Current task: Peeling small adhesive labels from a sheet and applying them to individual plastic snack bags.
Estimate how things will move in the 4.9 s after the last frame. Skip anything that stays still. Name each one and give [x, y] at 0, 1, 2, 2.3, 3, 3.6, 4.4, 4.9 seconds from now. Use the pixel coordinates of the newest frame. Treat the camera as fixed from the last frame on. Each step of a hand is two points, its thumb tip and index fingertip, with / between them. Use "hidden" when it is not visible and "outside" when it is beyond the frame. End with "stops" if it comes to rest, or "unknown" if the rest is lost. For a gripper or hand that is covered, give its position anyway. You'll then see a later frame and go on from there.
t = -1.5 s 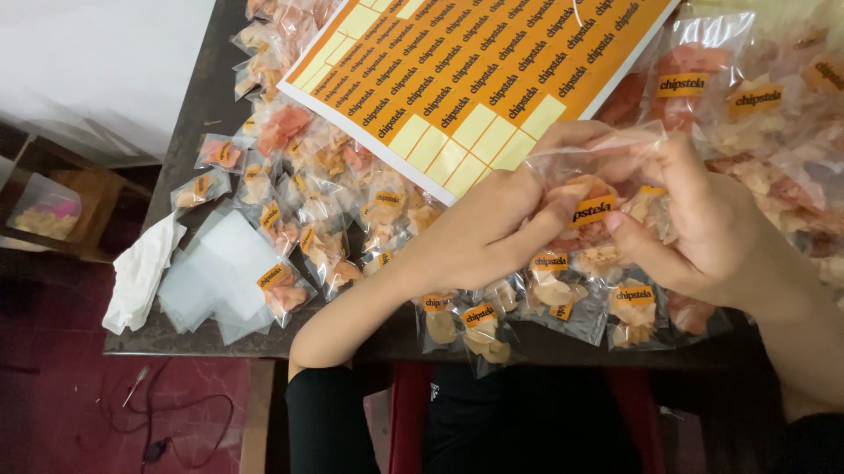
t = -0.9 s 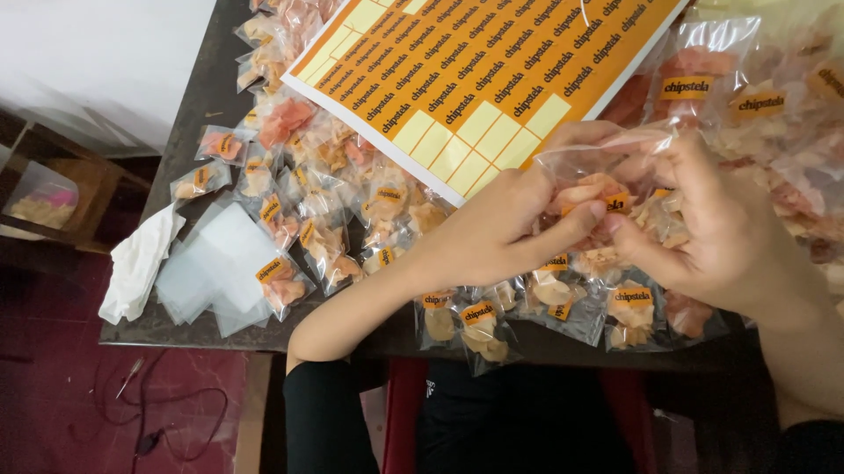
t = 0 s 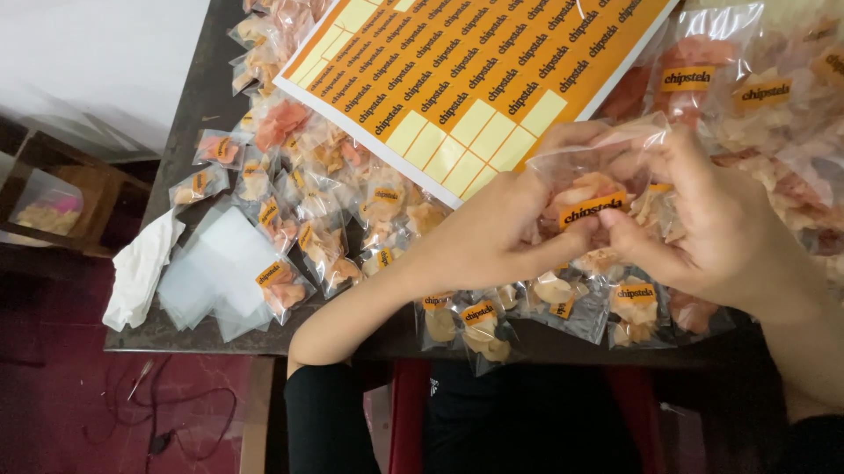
clear snack bag with orange label: [593, 192] [591, 193] [588, 191] [589, 193] [582, 193] [591, 197] [586, 192] [578, 184]
left hand: [599, 228]/[619, 190] [603, 231]/[646, 171] [589, 219]/[619, 165] [600, 233]/[627, 163] [595, 217]/[605, 202] [590, 230]/[611, 180] [590, 226]/[617, 171] [579, 200]/[581, 221]
right hand: [610, 221]/[629, 164] [605, 216]/[616, 159] [603, 204]/[613, 166] [604, 200]/[618, 183] [598, 215]/[640, 103] [607, 225]/[594, 161] [590, 222]/[569, 155] [590, 219]/[572, 152]

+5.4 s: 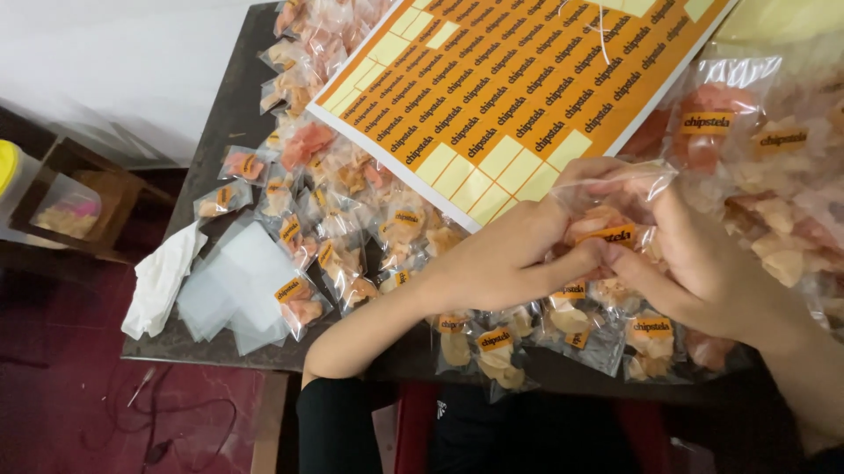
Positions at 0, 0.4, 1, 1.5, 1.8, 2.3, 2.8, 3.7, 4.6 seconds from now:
clear snack bag with orange label: [607, 222] [602, 233] [607, 229] [609, 219] [608, 218] [615, 228] [620, 255] [606, 246] [613, 244]
left hand: [606, 243]/[621, 214] [603, 258]/[619, 214] [604, 264]/[599, 272] [613, 265]/[632, 226] [617, 249]/[629, 184] [635, 245]/[660, 220] [630, 277]/[601, 308] [603, 279]/[615, 261] [616, 262]/[628, 253]
right hand: [602, 249]/[582, 185] [600, 255]/[590, 195] [624, 251]/[596, 193] [608, 231]/[591, 182] [618, 235]/[600, 182] [611, 263]/[607, 194] [608, 297]/[601, 218] [612, 278]/[601, 213] [616, 274]/[601, 209]

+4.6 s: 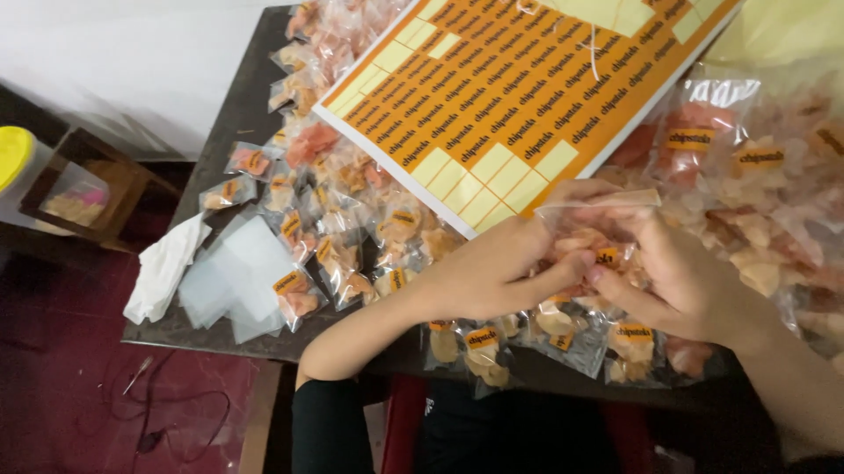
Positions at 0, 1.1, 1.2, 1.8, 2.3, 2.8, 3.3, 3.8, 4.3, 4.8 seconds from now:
clear snack bag with orange label: [591, 245] [588, 246] [591, 245] [598, 232] [620, 213] [599, 218] [603, 224] [595, 219] [592, 218] [588, 224]
left hand: [590, 260]/[604, 253] [599, 270]/[628, 214] [598, 269]/[627, 210] [599, 263]/[590, 146] [599, 245]/[624, 187] [589, 242]/[614, 187] [590, 252]/[621, 196] [594, 239]/[604, 211] [588, 232]/[594, 239] [596, 260]/[586, 253]
right hand: [594, 274]/[583, 212] [589, 277]/[574, 210] [590, 275]/[578, 207] [607, 245]/[581, 195] [629, 232]/[632, 160] [601, 249]/[584, 173] [605, 248]/[584, 182] [607, 233]/[579, 184] [599, 228]/[572, 186] [592, 232]/[573, 188]

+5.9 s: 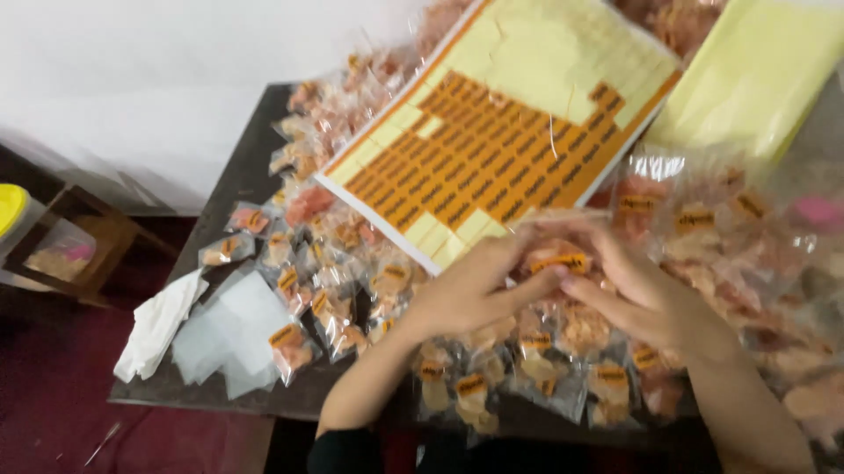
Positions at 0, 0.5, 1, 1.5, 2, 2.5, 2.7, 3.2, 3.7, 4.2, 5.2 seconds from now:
clear snack bag with orange label: [559, 254] [565, 246] [557, 214] [549, 220] [556, 233] [555, 253] [549, 249] [545, 248] [549, 240] [548, 239] [537, 227]
left hand: [562, 271]/[580, 243] [561, 272]/[560, 192] [551, 230]/[560, 191] [531, 216]/[550, 196] [537, 240]/[569, 196] [553, 266]/[564, 236] [547, 259]/[562, 218] [534, 245]/[561, 213] [532, 250]/[560, 209] [544, 245]/[562, 219] [534, 226]/[555, 187]
right hand: [563, 277]/[536, 228] [570, 269]/[545, 226] [565, 245]/[541, 194] [544, 242]/[533, 193] [568, 252]/[541, 227] [571, 275]/[545, 253] [563, 272]/[534, 239] [555, 269]/[524, 237] [556, 257]/[519, 233] [560, 253]/[529, 223] [538, 257]/[517, 212]

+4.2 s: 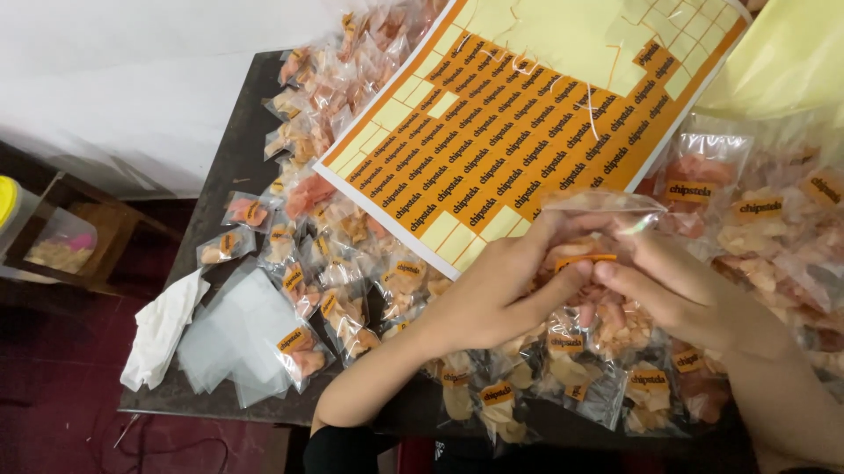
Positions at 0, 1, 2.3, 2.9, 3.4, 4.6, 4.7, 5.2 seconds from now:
clear snack bag with orange label: [588, 253] [576, 240] [581, 269] [584, 268] [599, 258] [595, 272] stops
left hand: [588, 266]/[609, 232] [577, 247]/[602, 194] [580, 291]/[608, 222] [580, 288]/[610, 237] [597, 269]/[624, 213] [592, 303]/[599, 255] [588, 314]/[593, 260] [594, 303]/[616, 241]
right hand: [601, 267]/[561, 228] [574, 270]/[547, 215] [592, 307]/[557, 249] [595, 282]/[557, 241] [598, 283]/[563, 232] [608, 295]/[568, 261] [603, 293]/[558, 256] [598, 305]/[559, 254]

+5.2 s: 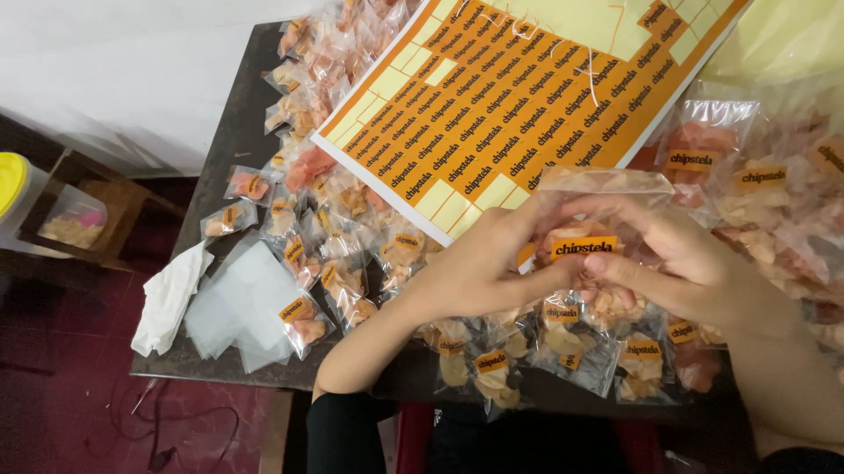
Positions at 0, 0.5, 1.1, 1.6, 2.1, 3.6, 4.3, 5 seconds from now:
clear snack bag with orange label: [588, 236] [594, 239] [584, 231] [581, 225] [587, 229] outside outside [805, 51]
left hand: [584, 263]/[607, 200] [572, 257]/[610, 202] [549, 235]/[591, 202] [570, 231]/[597, 200] [567, 243]/[598, 189] [828, 101]/outside outside/[816, 23] [713, 64]/[676, 11]
right hand: [589, 266]/[552, 216] [614, 258]/[568, 217] [592, 257]/[557, 217] [587, 254]/[547, 206] [592, 235]/[552, 208] outside outside [794, 127]/[777, 75]

